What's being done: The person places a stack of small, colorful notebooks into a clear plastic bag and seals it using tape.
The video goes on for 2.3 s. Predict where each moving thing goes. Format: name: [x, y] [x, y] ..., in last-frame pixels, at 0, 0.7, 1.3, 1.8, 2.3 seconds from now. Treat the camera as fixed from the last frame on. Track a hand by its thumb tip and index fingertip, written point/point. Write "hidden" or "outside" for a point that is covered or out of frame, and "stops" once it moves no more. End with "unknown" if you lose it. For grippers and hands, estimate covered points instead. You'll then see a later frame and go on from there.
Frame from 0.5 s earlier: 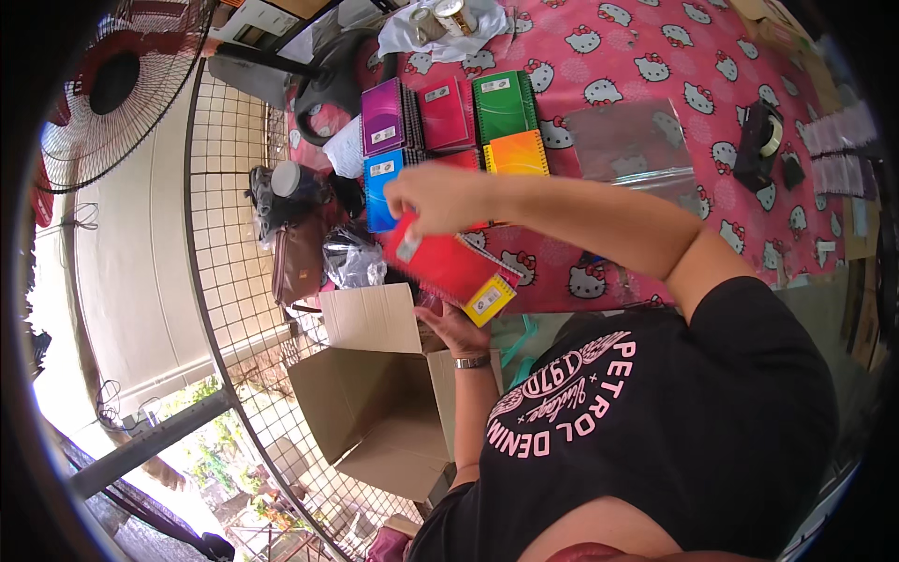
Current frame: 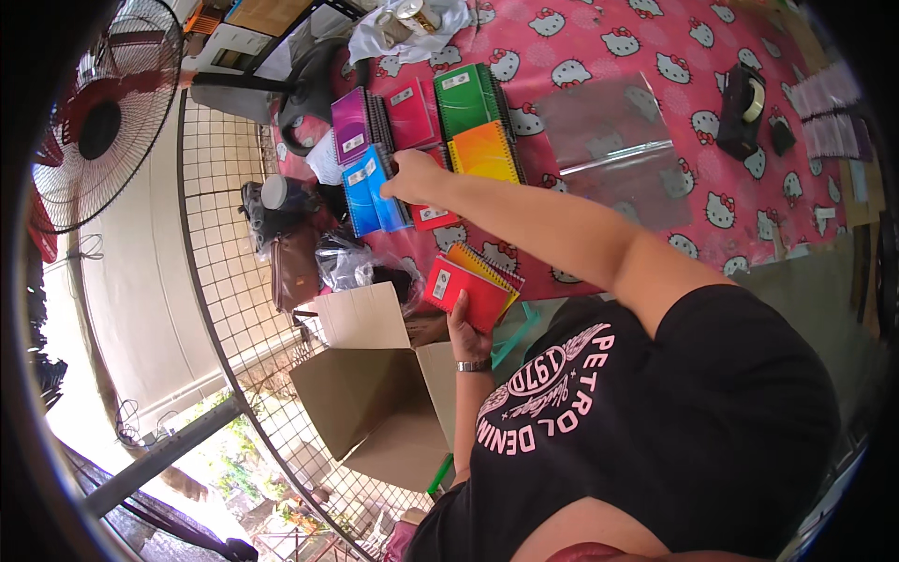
stack of small colorful spiral notebooks: [472, 288] [454, 302] [487, 235] [627, 189] [629, 197]
left hand: [456, 293]/[463, 279] [453, 290]/[462, 262] [462, 256]/[480, 205] [623, 212]/[611, 162] [627, 217]/[623, 177]
right hand: [390, 195]/[395, 174] [359, 107]/[387, 88] [515, 245]/[514, 190] [636, 210]/[650, 165] [642, 212]/[657, 168]

